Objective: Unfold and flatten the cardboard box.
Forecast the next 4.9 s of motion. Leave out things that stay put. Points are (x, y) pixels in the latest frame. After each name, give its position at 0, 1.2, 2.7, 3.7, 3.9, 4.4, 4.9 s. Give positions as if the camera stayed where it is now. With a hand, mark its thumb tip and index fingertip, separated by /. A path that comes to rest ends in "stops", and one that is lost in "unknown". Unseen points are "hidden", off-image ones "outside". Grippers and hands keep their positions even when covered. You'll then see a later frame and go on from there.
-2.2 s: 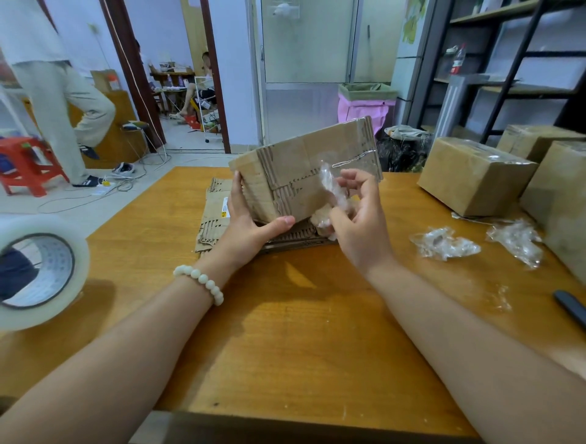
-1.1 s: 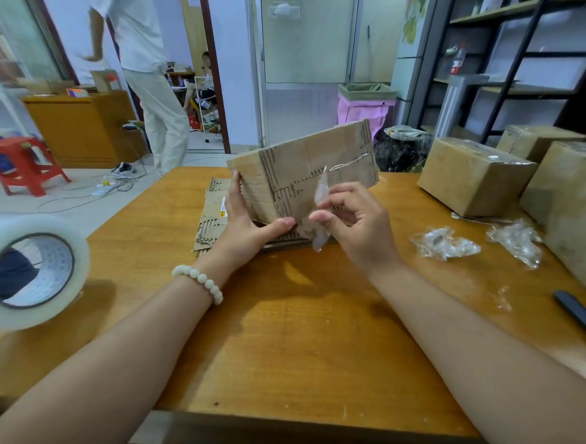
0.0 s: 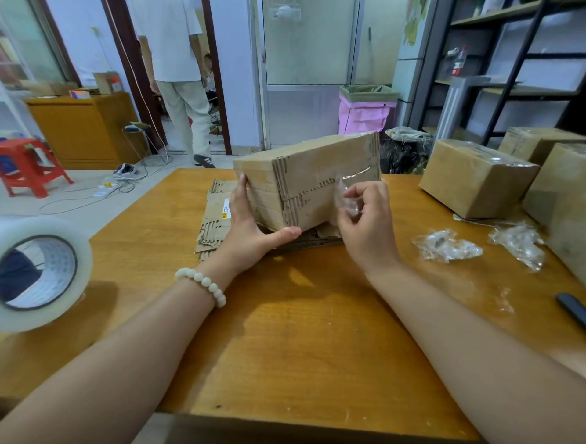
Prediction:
crumpled strip of clear tape: (346, 197) (348, 218) (333, 225) (326, 227) (328, 222) (332, 230) (343, 227)
left hand: (302, 231)/(241, 168) (303, 244)/(253, 169) (272, 215)/(278, 176) (277, 216)/(282, 181) (277, 216)/(282, 181) (279, 217)/(283, 182) (282, 215)/(291, 188)
right hand: (339, 207)/(342, 196) (359, 195)/(361, 188) (338, 214)/(340, 218) (314, 218)/(329, 220) (324, 216)/(331, 227) (338, 213)/(341, 235) (345, 199)/(367, 183)

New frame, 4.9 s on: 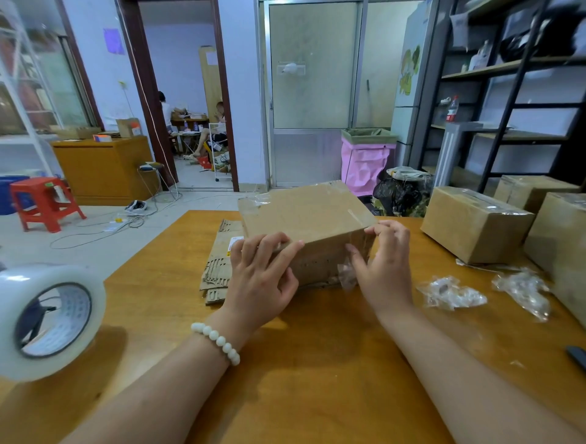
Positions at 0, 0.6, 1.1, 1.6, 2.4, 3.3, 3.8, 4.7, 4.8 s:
brown cardboard box: (308, 231) (313, 231) (310, 231) (312, 233) (283, 237) (277, 235) (276, 235) (271, 231) (273, 229)
crumpled strip of clear tape: (347, 274) (349, 276) (350, 275) (351, 280) (337, 264) (320, 279) (321, 284) (331, 262) (334, 258)
left hand: (288, 263)/(297, 237) (297, 258)/(298, 240) (297, 260)/(304, 241) (299, 264)/(307, 248) (289, 255)/(288, 228) (291, 262)/(281, 230) (290, 261)/(278, 230) (282, 255)/(265, 219) (290, 266)/(269, 215)
right hand: (349, 246)/(369, 232) (352, 242)/(368, 244) (365, 237)/(365, 244) (363, 229)/(367, 234) (360, 236)/(355, 239) (348, 252)/(350, 273) (314, 274)/(334, 267) (326, 271)/(335, 274) (330, 268)/(335, 268)

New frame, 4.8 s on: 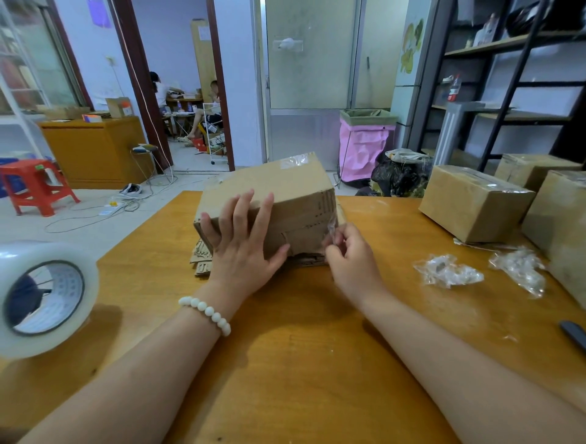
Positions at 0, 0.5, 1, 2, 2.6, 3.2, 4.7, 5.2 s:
brown cardboard box: (269, 207) (269, 203) (269, 203) (267, 194) (273, 198) (259, 191) (263, 195) (272, 196)
crumpled strip of clear tape: (331, 236) (324, 237) (320, 234) (331, 242) (343, 249) (317, 248) (308, 253) (350, 238)
left hand: (287, 244)/(265, 192) (274, 252)/(266, 191) (274, 254)/(268, 191) (274, 250)/(249, 187) (274, 251)/(258, 189) (280, 238)/(238, 182) (273, 244)/(246, 185) (277, 248)/(257, 187)
right hand: (327, 246)/(333, 246) (305, 246)/(315, 230) (313, 239)/(310, 230) (344, 217)/(345, 238) (357, 205)/(338, 212) (346, 221)/(340, 215) (313, 250)/(325, 240) (345, 231)/(338, 226)

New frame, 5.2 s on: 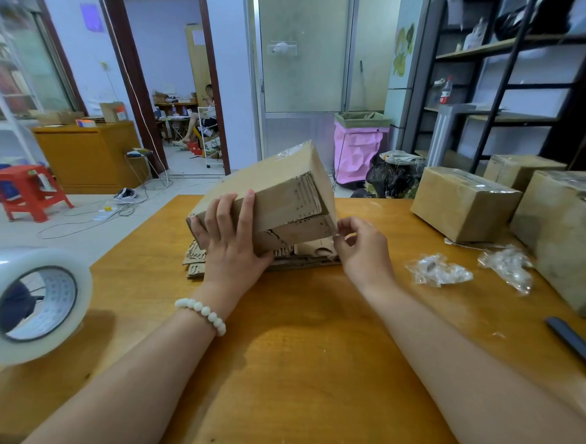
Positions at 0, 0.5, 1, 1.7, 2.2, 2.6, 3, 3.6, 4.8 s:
brown cardboard box: (265, 199) (250, 194) (257, 201) (277, 211) (279, 223) (283, 216) (276, 211) (306, 217) (313, 219)
crumpled strip of clear tape: (341, 239) (384, 224) (397, 232) (419, 244) stops
left hand: (270, 250)/(249, 191) (262, 244)/(228, 188) (258, 252)/(244, 192) (285, 258)/(279, 205) (273, 233)/(270, 209) (244, 213)/(231, 197) (236, 211)/(229, 193) (283, 240)/(271, 207) (295, 259)/(240, 203)
right hand: (336, 233)/(330, 228) (401, 224)/(385, 216) (396, 253)/(411, 264) (366, 215)/(371, 211) (350, 217)/(354, 207) (320, 244)/(331, 231) (299, 261)/(303, 256) (304, 232)/(314, 200) (312, 235)/(312, 220)

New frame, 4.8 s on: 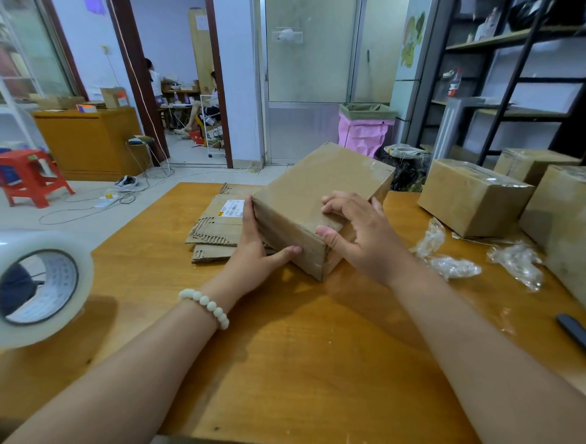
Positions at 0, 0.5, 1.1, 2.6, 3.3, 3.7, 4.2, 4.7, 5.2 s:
brown cardboard box: (320, 209) (323, 207) (325, 208) (319, 210) (317, 211) (310, 211) (294, 208) (283, 202) (272, 199)
strip of clear tape: hidden hidden (342, 222) (357, 223) (350, 222) (348, 212) (333, 215) (336, 204) (337, 180)
left hand: (301, 249)/(246, 191) (300, 246)/(251, 189) (302, 256)/(266, 188) (297, 232)/(282, 211) (298, 246)/(279, 212) (288, 240)/(272, 210) (276, 226)/(259, 202) (270, 217)/(251, 198) (270, 215)/(244, 196)
right hand: (320, 225)/(320, 210) (336, 211)/(327, 207) (342, 201)/(339, 209) (351, 209)/(346, 210) (343, 209)/(335, 205) (353, 197)/(345, 206) (321, 228)/(340, 205) (323, 218)/(340, 178) (313, 226)/(323, 191)

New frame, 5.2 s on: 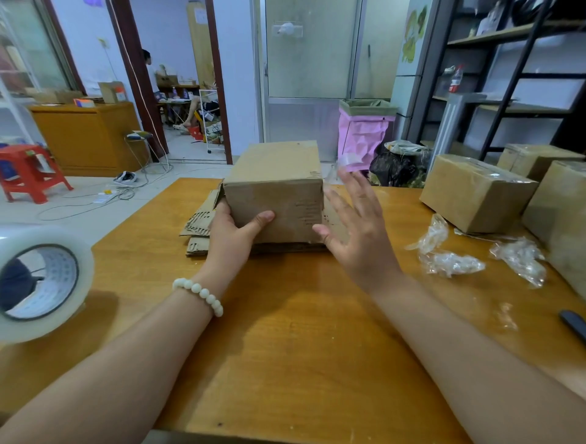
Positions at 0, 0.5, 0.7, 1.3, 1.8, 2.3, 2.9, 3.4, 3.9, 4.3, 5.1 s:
strip of clear tape: (341, 174) (326, 217) (327, 219) (326, 221) (323, 206) (321, 211) (318, 229) (311, 231) (304, 241) (310, 235) (313, 230)
left hand: (272, 210)/(245, 191) (277, 215)/(253, 196) (275, 214)/(253, 197) (256, 196)/(252, 194) (230, 186)/(236, 190) (242, 189)/(247, 196) (243, 191)/(244, 193) (226, 192)/(201, 191) (296, 226)/(243, 176) (288, 221)/(247, 189) (284, 216)/(222, 172)
right hand: (316, 221)/(327, 186) (323, 224)/(324, 215) (327, 219)/(330, 215) (326, 218)/(329, 219) (323, 215)/(323, 216) (322, 218)/(320, 208) (305, 237)/(323, 230) (310, 233)/(316, 224) (296, 248)/(290, 230) (303, 250)/(309, 217) (319, 224)/(336, 205)

